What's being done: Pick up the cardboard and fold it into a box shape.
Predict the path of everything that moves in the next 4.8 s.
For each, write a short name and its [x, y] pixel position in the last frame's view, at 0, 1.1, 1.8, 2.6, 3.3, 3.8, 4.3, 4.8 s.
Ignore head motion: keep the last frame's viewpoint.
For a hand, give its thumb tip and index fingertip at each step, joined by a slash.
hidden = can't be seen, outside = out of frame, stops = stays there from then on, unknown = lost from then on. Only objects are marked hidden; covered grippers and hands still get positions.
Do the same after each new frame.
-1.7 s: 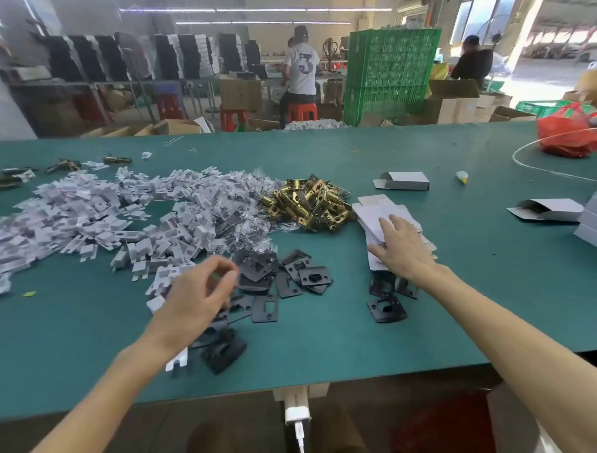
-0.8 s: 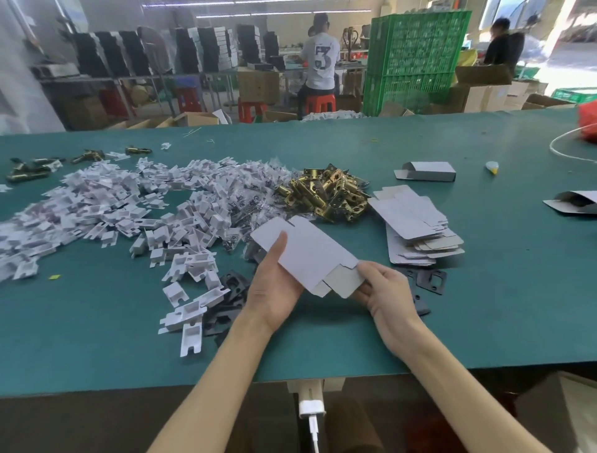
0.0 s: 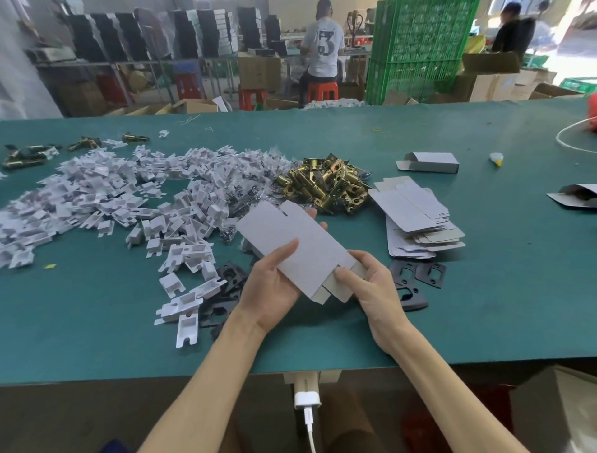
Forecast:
white cardboard box: [300, 250] [305, 243] [317, 264] [330, 276] [327, 284] [327, 282] [328, 285] [314, 254]
left hand: [303, 242]/[312, 223] [315, 249]/[319, 224] [302, 240]/[313, 245] [316, 248]/[316, 246] [313, 248]/[318, 250] [297, 240]/[316, 250] [310, 242]/[315, 228] [280, 232]/[277, 220]
right hand: [335, 268]/[338, 255] [336, 265]/[339, 253] [344, 263]/[333, 271] [333, 266]/[335, 234] [332, 269]/[327, 243] [330, 265]/[326, 238] [331, 268]/[331, 239] [338, 264]/[339, 250]

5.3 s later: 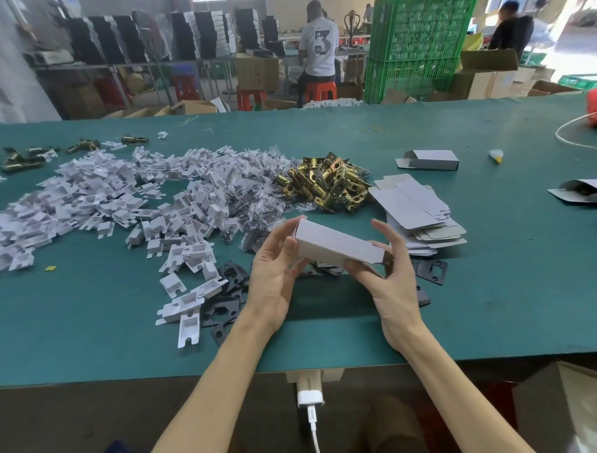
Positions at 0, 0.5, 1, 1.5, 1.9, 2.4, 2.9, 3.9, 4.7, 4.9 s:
white cardboard box: [338, 247] [336, 240] [342, 246] [340, 249] [341, 254] [338, 255] [342, 256] [359, 247] [320, 249] [319, 249]
left hand: [297, 236]/[302, 220] [297, 242]/[298, 225] [299, 236]/[302, 233] [296, 243]/[298, 224] [292, 242]/[296, 226] [289, 239]/[296, 225] [306, 249]/[297, 223] [331, 254]/[336, 245] [330, 263]/[329, 252] [331, 261]/[328, 251]
right hand: [345, 263]/[373, 222] [367, 247]/[373, 239] [366, 244]/[359, 271] [353, 255]/[349, 256] [356, 252]/[352, 256] [356, 255]/[348, 258] [355, 255]/[349, 256] [352, 256]/[365, 235] [333, 204]/[347, 190] [328, 196]/[337, 172]

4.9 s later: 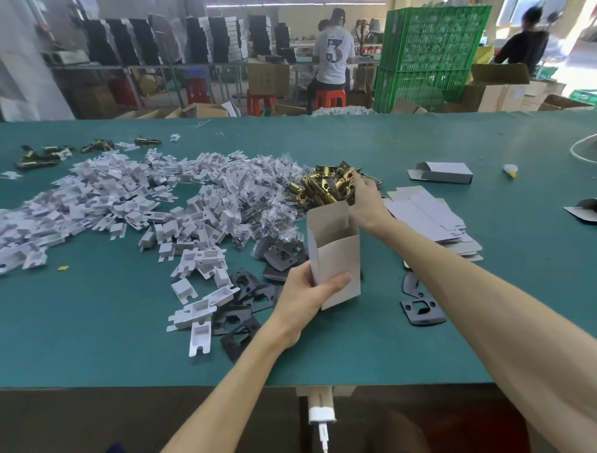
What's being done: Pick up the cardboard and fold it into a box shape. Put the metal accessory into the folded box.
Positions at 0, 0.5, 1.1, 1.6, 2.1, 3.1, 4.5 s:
white cardboard box: [335, 262] [338, 262] [341, 266] [342, 271] [345, 278] [343, 274] [343, 262]
brass door latch: hidden [352, 196] [349, 186] [336, 235] [333, 250] hidden hidden
left hand: [347, 274]/[344, 263] [351, 278]/[345, 262] [353, 283]/[342, 259] [353, 287]/[345, 262] [355, 291]/[348, 270] [354, 292]/[346, 268] [353, 296]/[324, 293]
right hand: [343, 206]/[352, 182] [356, 208]/[348, 199] [361, 183]/[359, 155] [342, 241]/[325, 224] [340, 241]/[321, 245] [348, 234]/[340, 244] [284, 260]/[277, 249]

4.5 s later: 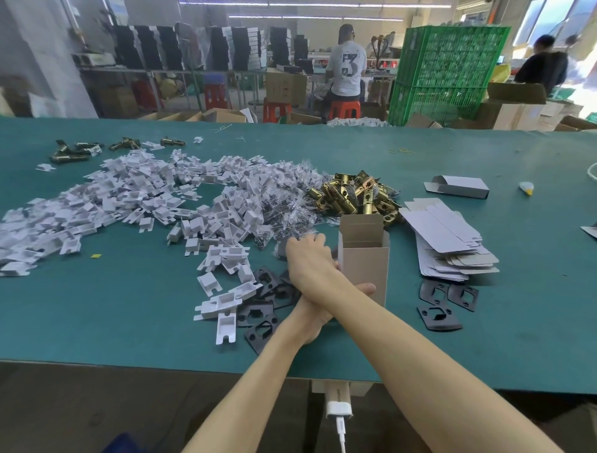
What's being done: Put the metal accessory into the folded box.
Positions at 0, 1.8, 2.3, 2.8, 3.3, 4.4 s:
white plastic insert: [245, 290] [241, 294] [255, 281] [323, 202] [371, 235] hidden
right hand: [305, 260]/[298, 249] [243, 283]/[235, 270] [274, 271]/[265, 262] [324, 207]/[320, 196] [369, 232]/[374, 220] [267, 282]/[275, 261]

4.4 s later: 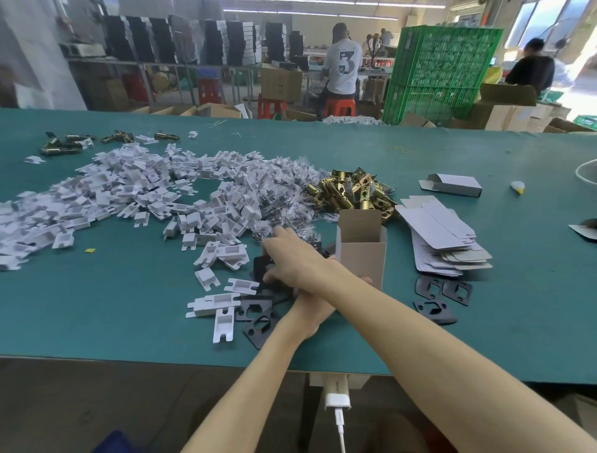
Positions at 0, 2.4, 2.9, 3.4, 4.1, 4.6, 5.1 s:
small clear bag of screws: hidden hidden [261, 226] [275, 206] [356, 223] [360, 230] [364, 234]
left hand: [384, 294]/[353, 274] [340, 287]/[342, 275] unknown
right hand: [265, 277]/[273, 256] [268, 226]/[271, 225] [265, 239]/[260, 234] [284, 206]/[278, 195] [368, 228]/[360, 217] [368, 225]/[363, 225] [369, 220]/[362, 221]

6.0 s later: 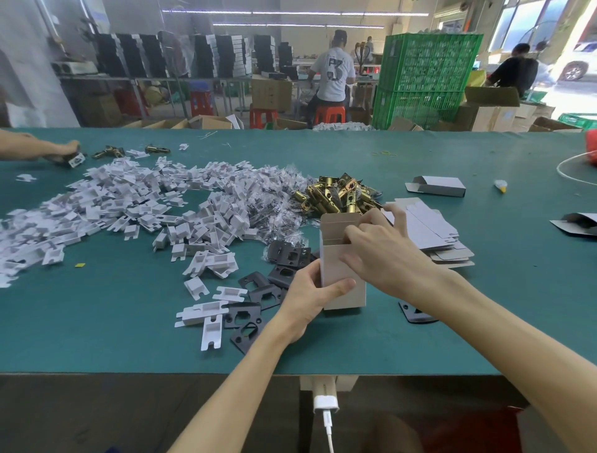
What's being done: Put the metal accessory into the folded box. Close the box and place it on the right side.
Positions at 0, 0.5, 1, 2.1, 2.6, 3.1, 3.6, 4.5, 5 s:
white cardboard box: [342, 267] [343, 267] [343, 275] [345, 293] [344, 303] [318, 277] [333, 267] [344, 273] [348, 273]
left hand: [353, 281]/[346, 263] [351, 278]/[345, 261] [330, 255]/[325, 231] [336, 264]/[341, 259] [337, 266]/[343, 250] [299, 247]/[290, 227] [315, 247]/[302, 229] [306, 243]/[325, 246] [319, 253]/[326, 244]
right hand: [341, 247]/[354, 245] [353, 255]/[359, 219] [357, 265]/[370, 234] [357, 268]/[350, 262] [349, 271]/[351, 262] [332, 286]/[330, 269] [365, 264]/[356, 267] [356, 271]/[368, 257] [358, 271]/[367, 255]

